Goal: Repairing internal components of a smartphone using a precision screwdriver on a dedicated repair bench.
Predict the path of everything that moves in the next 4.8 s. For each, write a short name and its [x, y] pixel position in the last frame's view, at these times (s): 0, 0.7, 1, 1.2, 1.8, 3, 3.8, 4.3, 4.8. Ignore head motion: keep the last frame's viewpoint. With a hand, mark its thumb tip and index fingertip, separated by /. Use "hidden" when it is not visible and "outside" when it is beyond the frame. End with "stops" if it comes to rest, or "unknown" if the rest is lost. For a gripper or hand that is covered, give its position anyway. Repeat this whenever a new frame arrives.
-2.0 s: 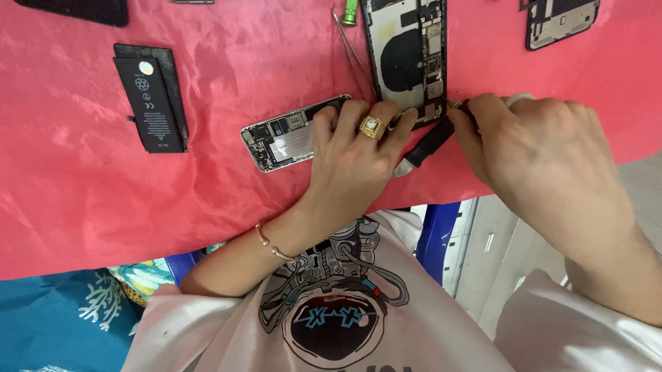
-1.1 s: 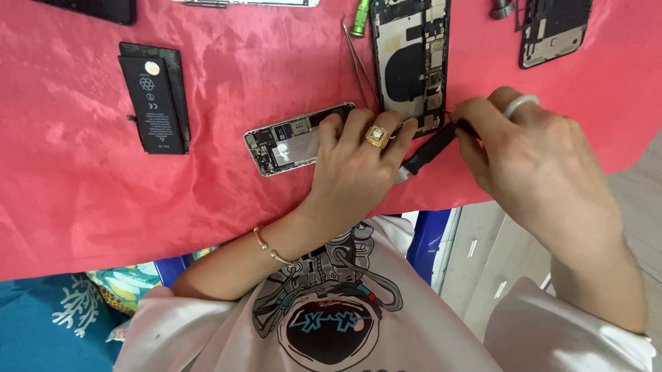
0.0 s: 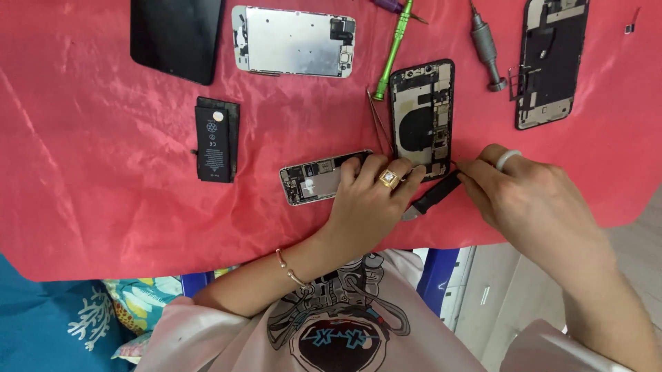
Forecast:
black precision screwdriver with silver collar: [468, 174] [484, 176] [487, 178] [491, 181] [505, 183] [528, 181] [504, 190] [494, 187] [488, 184]
left hand: [406, 184]/[422, 168] [408, 179]/[428, 166] [411, 176]/[429, 164] [414, 173]/[430, 164] [428, 177]/[439, 162] [453, 350]/[452, 349] [439, 267]/[444, 268] [436, 210]/[437, 190] [436, 208]/[435, 189]
right hand: [467, 176]/[468, 162] [475, 179]/[481, 171] [480, 178]/[483, 169] [486, 180]/[487, 169] [495, 181]/[500, 170] [517, 177]/[527, 172] [495, 189]/[500, 177] [487, 186]/[489, 173] [485, 184]/[481, 171]

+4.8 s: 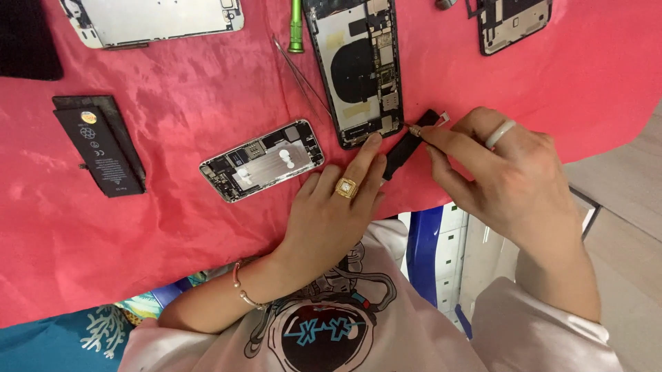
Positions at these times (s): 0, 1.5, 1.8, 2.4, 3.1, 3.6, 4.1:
black precision screwdriver with silver collar: [437, 143] [426, 143] [422, 148] [429, 150] [438, 153] [454, 155] [469, 199]
left hand: [384, 180]/[380, 157] [378, 187]/[375, 168] [378, 189]/[375, 170] [376, 187]/[374, 169] [385, 187]/[382, 173] [380, 183]/[380, 171] [354, 220]/[354, 204]
right hand: [434, 143]/[425, 127] [465, 155]/[416, 136] [451, 151]/[414, 137] [413, 170]/[417, 135] [438, 163]/[423, 136] [444, 161]/[433, 142] [444, 203]/[456, 189]

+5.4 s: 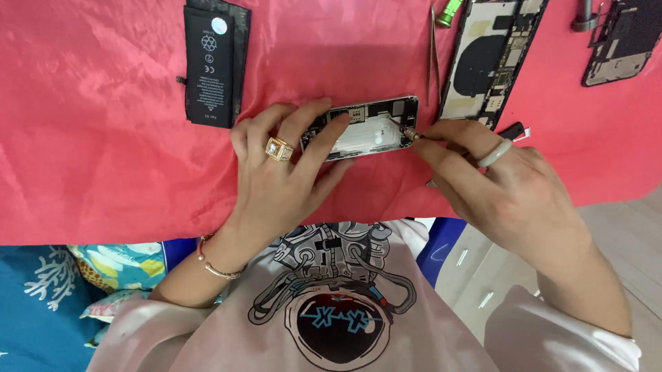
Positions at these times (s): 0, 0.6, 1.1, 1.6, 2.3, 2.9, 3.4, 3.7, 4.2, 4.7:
black precision screwdriver with silver collar: [437, 145] [432, 144] [432, 144] [431, 145] [463, 210] [482, 237] [498, 262] [503, 263] [496, 251] [498, 239]
left hand: [353, 148]/[342, 117] [350, 147]/[339, 118] [351, 146]/[339, 119] [350, 146]/[340, 118] [391, 187]/[395, 173] [419, 221]/[425, 208] [416, 233]/[429, 223] [421, 232]/[431, 220] [416, 218]/[424, 212] [420, 216]/[430, 207]
right hand: [434, 160]/[422, 144] [433, 154]/[420, 143] [440, 153]/[417, 143] [431, 154]/[420, 142] [453, 208]/[456, 207] [506, 252]/[480, 240] [495, 280]/[476, 266] [491, 267]/[495, 251] [484, 242]/[501, 239] [479, 238]/[496, 227]

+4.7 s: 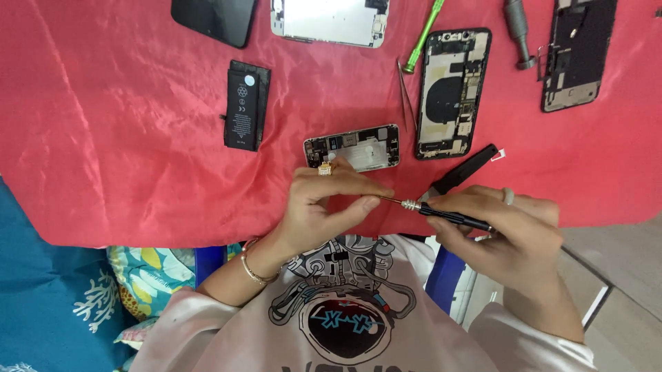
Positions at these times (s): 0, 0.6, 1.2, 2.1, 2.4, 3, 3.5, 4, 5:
black precision screwdriver with silver collar: [439, 213] [443, 211] [418, 170] [401, 167] [398, 168] [398, 168] [394, 164] stops
left hand: [379, 197]/[387, 191] [381, 199]/[380, 190] [372, 171]/[368, 150] [357, 160]/[373, 145] [352, 162]/[371, 145] [354, 159]/[370, 147] [347, 158]/[364, 146] [345, 160]/[363, 146] [340, 160]/[360, 146]
right hand: [426, 214]/[435, 203] [425, 217]/[434, 203] [409, 169]/[408, 158] [400, 162]/[394, 159] [397, 163]/[394, 157] [397, 162]/[391, 157] [395, 162]/[393, 149] [392, 158]/[386, 147] [389, 157]/[397, 149]

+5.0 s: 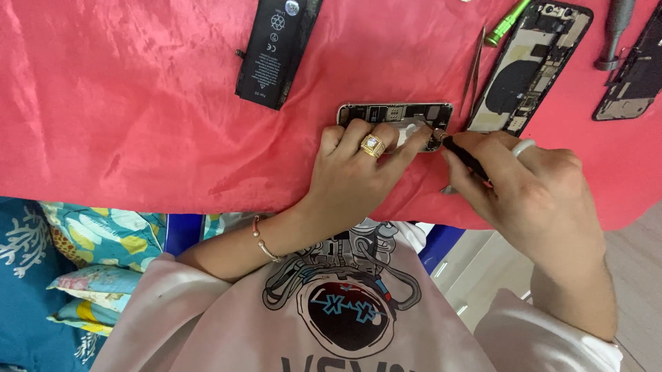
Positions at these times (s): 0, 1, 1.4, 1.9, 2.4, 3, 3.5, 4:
black precision screwdriver with silver collar: [458, 152] [460, 149] [457, 154] [455, 153] [462, 160] [580, 188] [587, 185] [580, 179]
left hand: [394, 140]/[424, 128] [392, 143]/[421, 127] [388, 144]/[421, 130] [390, 144]/[420, 128] [390, 143]/[423, 128] [440, 157]/[453, 142] [519, 177]/[526, 162] [504, 174]/[517, 158]
right hand: [455, 147]/[470, 140] [446, 152]/[464, 137] [453, 154]/[444, 135] [445, 153]/[462, 140] [451, 158]/[452, 141] [569, 179]/[573, 176] [577, 177]/[585, 172] [569, 173]/[580, 166]

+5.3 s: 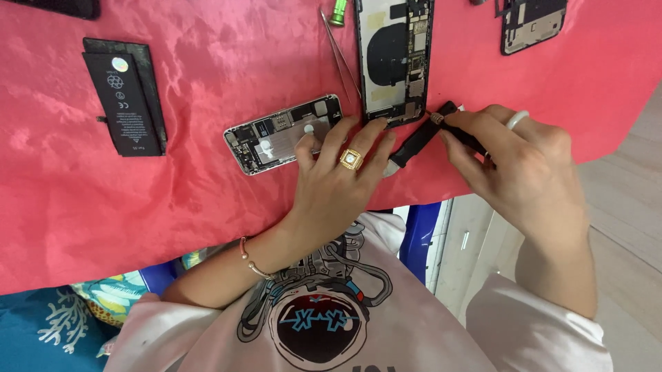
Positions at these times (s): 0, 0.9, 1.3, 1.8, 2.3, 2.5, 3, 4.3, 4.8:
black precision screwdriver with silver collar: [458, 133] [460, 128] [457, 128] [461, 128] [466, 126] [463, 129] [462, 129] [470, 125] [448, 143]
left hand: [384, 150]/[388, 132] [382, 149]/[388, 135] [382, 149]/[388, 135] [385, 156]/[381, 145] [371, 158]/[370, 153] [371, 159]/[370, 152] [369, 160]/[376, 154] [374, 157]/[380, 150] [374, 152]/[378, 150]
right hand: [450, 131]/[456, 120] [439, 135]/[461, 116] [448, 133]/[464, 108] [449, 129]/[468, 118] [445, 115]/[497, 142] [458, 119]/[471, 112] [451, 125]/[483, 131] [454, 122]/[485, 132] [441, 144]/[438, 123]

